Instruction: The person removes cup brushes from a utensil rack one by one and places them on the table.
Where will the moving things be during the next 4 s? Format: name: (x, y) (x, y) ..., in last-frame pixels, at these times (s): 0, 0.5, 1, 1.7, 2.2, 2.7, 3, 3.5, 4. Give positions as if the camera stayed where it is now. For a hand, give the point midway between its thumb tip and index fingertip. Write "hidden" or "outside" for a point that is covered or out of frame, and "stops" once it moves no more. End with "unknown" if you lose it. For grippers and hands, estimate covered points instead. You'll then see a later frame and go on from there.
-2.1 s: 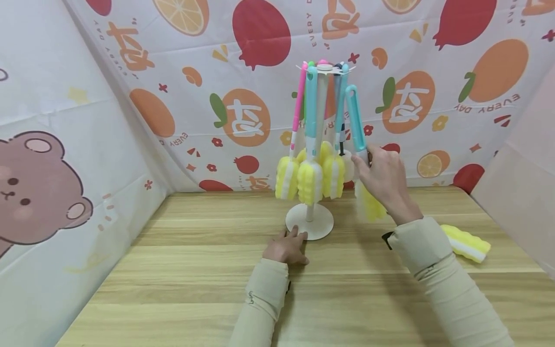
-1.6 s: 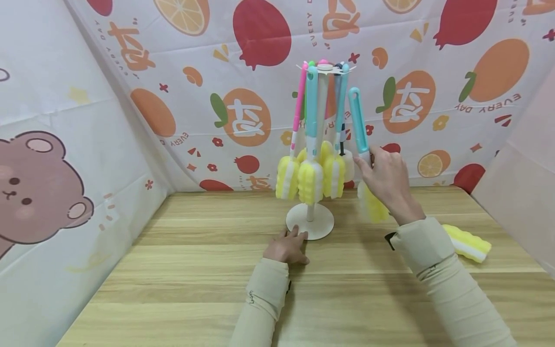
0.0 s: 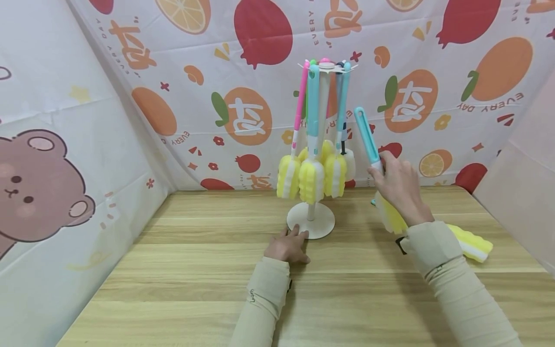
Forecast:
yellow sponge brush with teal handle: (378, 170) (381, 175) (383, 179) (384, 184) (385, 189) (386, 193) (386, 195) (388, 199) (391, 204)
right hand: (360, 164) (362, 166) (366, 170) (368, 174) (368, 178) (369, 185) (370, 188) (370, 189) (372, 196)

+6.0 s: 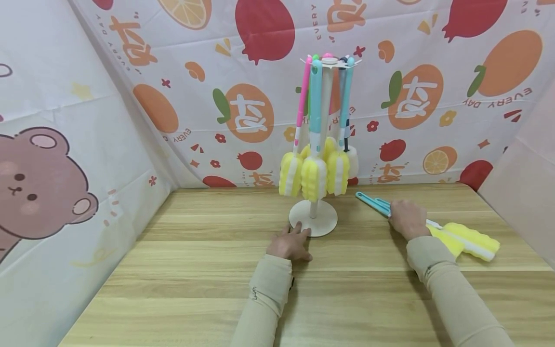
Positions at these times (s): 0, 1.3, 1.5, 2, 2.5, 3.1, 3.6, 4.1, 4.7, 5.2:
right hand: (382, 217) (386, 212) (386, 213) (385, 213) (383, 205) (378, 188) (372, 180) (364, 172) (361, 164) (357, 161)

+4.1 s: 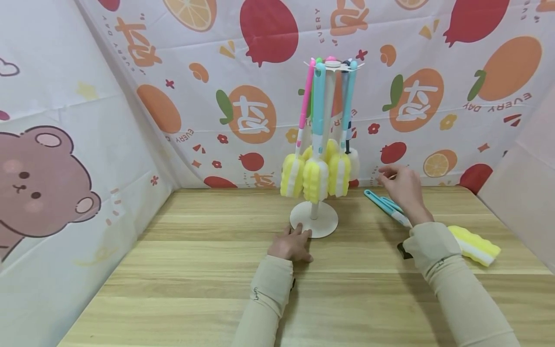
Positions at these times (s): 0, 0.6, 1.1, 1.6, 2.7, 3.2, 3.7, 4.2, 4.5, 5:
right hand: (365, 174) (362, 166) (358, 162) (352, 157) (341, 151) (337, 148) (333, 146) (327, 143) stops

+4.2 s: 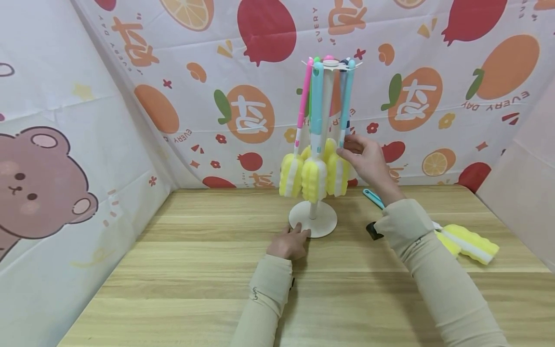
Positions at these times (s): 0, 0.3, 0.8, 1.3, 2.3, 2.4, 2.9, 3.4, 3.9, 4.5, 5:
yellow sponge brush with teal handle: (343, 133) (342, 133) (343, 135) (346, 134) (354, 133) (356, 133) (358, 135) (361, 138) (364, 142) (367, 148) (369, 153)
right hand: (326, 143) (324, 142) (322, 142) (326, 143) (334, 141) (335, 141) (338, 144) (342, 146) (346, 149) (350, 154) (352, 159)

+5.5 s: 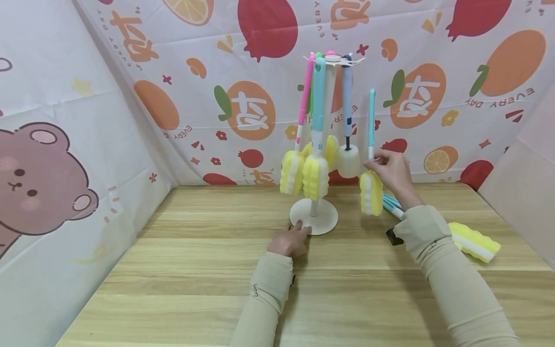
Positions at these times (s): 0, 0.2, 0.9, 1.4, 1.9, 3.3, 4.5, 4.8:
yellow sponge brush with teal handle: (371, 153) (372, 156) (375, 162) (375, 167) (373, 174) (375, 189) (376, 200) (376, 202)
right hand: (355, 159) (356, 161) (358, 168) (356, 174) (357, 178) (359, 193) (360, 203) (360, 205)

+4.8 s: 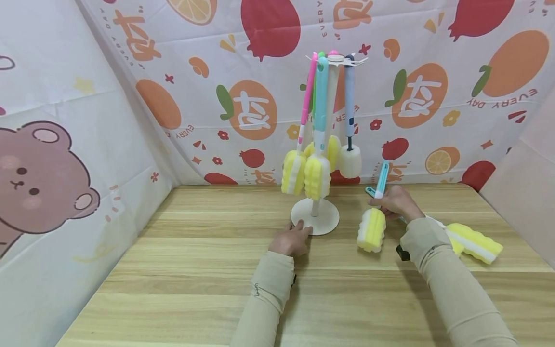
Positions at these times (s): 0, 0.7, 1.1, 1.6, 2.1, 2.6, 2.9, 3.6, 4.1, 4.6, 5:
yellow sponge brush with teal handle: (377, 202) (377, 208) (377, 211) (376, 214) stops
right hand: (361, 205) (362, 210) (361, 213) (361, 217) (360, 218) (360, 219) (360, 218) (366, 208) (364, 195) (365, 187) (364, 185)

